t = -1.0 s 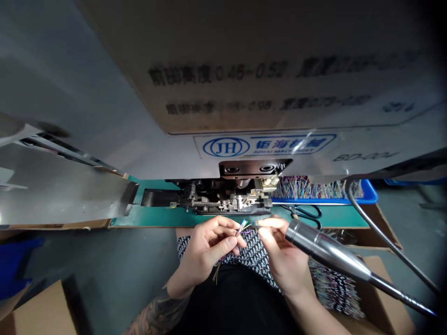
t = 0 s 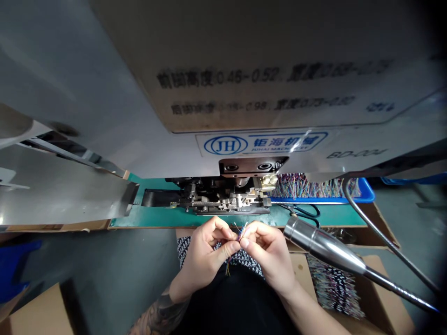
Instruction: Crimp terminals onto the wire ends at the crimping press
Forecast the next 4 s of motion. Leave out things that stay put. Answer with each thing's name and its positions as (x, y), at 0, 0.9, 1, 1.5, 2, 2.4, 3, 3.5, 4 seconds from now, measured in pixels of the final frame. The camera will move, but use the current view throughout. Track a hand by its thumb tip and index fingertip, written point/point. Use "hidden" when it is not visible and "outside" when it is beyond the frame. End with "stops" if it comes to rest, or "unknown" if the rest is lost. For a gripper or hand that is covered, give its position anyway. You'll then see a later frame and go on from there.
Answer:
short multicolored wire harness: (236, 243) (240, 243) (240, 243) (237, 240) (232, 240) (234, 240) (232, 241) (223, 242) (216, 243)
dark-handled scissors: (300, 211) (300, 211) (300, 211) (300, 211) (300, 211) (300, 211) (300, 211) (298, 213) (285, 257)
left hand: (240, 242)/(228, 240) (243, 251)/(228, 247) (243, 252)/(228, 247) (238, 244)/(229, 236) (239, 240)/(229, 234) (238, 242)/(229, 235) (237, 243)/(233, 228) (230, 239)/(229, 245) (229, 238)/(229, 244)
right hand: (239, 237)/(242, 243) (246, 229)/(247, 236) (245, 230)/(247, 236) (247, 233)/(248, 240) (250, 231)/(248, 235) (239, 231)/(231, 225) (241, 239)/(241, 241) (305, 216)/(301, 216) (288, 253)/(288, 247)

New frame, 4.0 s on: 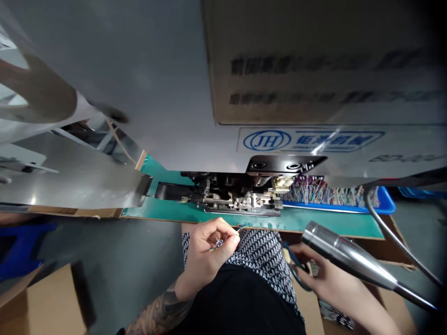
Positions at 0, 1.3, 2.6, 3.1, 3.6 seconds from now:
short multicolored wire harness: (225, 241) (226, 242) (224, 247) (219, 249) (219, 248)
dark-handled scissors: (293, 262) (265, 260) (264, 259) (251, 263) (263, 254)
right hand: (295, 257)/(296, 251) (267, 267)/(263, 252) (265, 265)/(261, 253) (252, 266)/(250, 256) (266, 258)/(264, 247)

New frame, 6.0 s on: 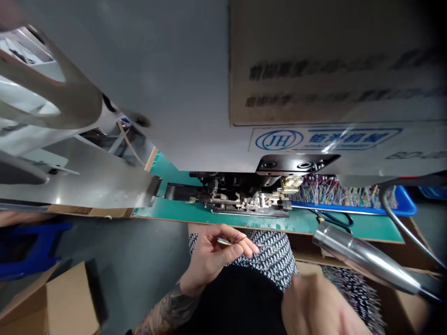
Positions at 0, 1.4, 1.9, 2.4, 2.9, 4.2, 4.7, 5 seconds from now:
short multicolored wire harness: (226, 242) (241, 242) (245, 232) (246, 229) (247, 230) (249, 219) (248, 229) (253, 253)
left hand: (242, 247)/(244, 245) (252, 249)/(250, 244) (245, 236)/(229, 236) (245, 233)/(237, 234) (254, 239)/(254, 237) (250, 222)/(253, 212) (249, 234)/(255, 230) (252, 268)/(253, 226)

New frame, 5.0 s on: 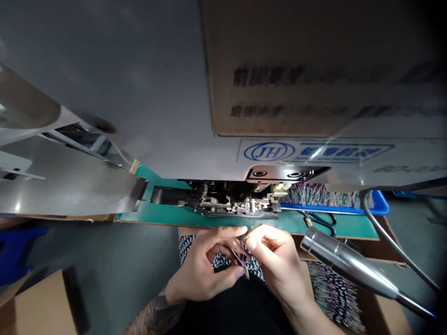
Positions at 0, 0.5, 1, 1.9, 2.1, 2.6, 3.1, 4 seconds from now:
short multicolored wire harness: (242, 259) (248, 267) (245, 257) (228, 249) (226, 244) (222, 241) (225, 239) hidden
left hand: (242, 272)/(243, 231) (247, 282)/(251, 239) (244, 270)/(244, 230) (227, 247)/(228, 239) (219, 237)/(222, 229) (222, 254)/(217, 235) (228, 238)/(222, 231) (243, 260)/(244, 236)
right hand: (246, 238)/(248, 249) (248, 245)/(251, 256) (249, 243)/(246, 252) (244, 236)/(239, 239) (227, 260)/(228, 256) (240, 237)/(240, 245) (235, 267)/(232, 248) (304, 243)/(308, 247)

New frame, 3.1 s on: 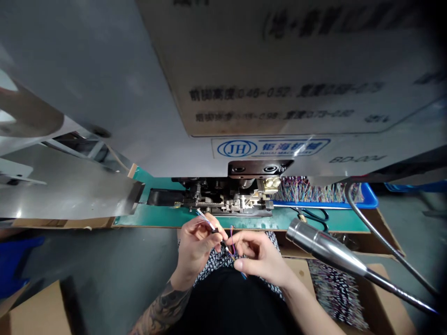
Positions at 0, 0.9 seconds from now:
left hand: (222, 235)/(217, 229) (239, 258)/(240, 234)
right hand: (231, 263)/(228, 246) (296, 238)/(301, 242)

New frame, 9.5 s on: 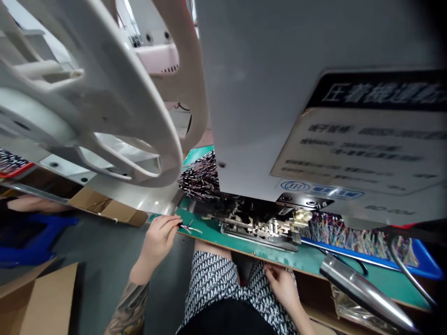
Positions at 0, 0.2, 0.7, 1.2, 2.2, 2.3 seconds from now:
short multicolored wire harness: (185, 227) (189, 228) (200, 243) (208, 249) (258, 289) (256, 279)
left hand: (179, 222)/(184, 220) (190, 220)/(194, 219) (193, 236)/(199, 234) (201, 244)/(207, 245) (257, 294)/(261, 290) (254, 283)/(256, 282)

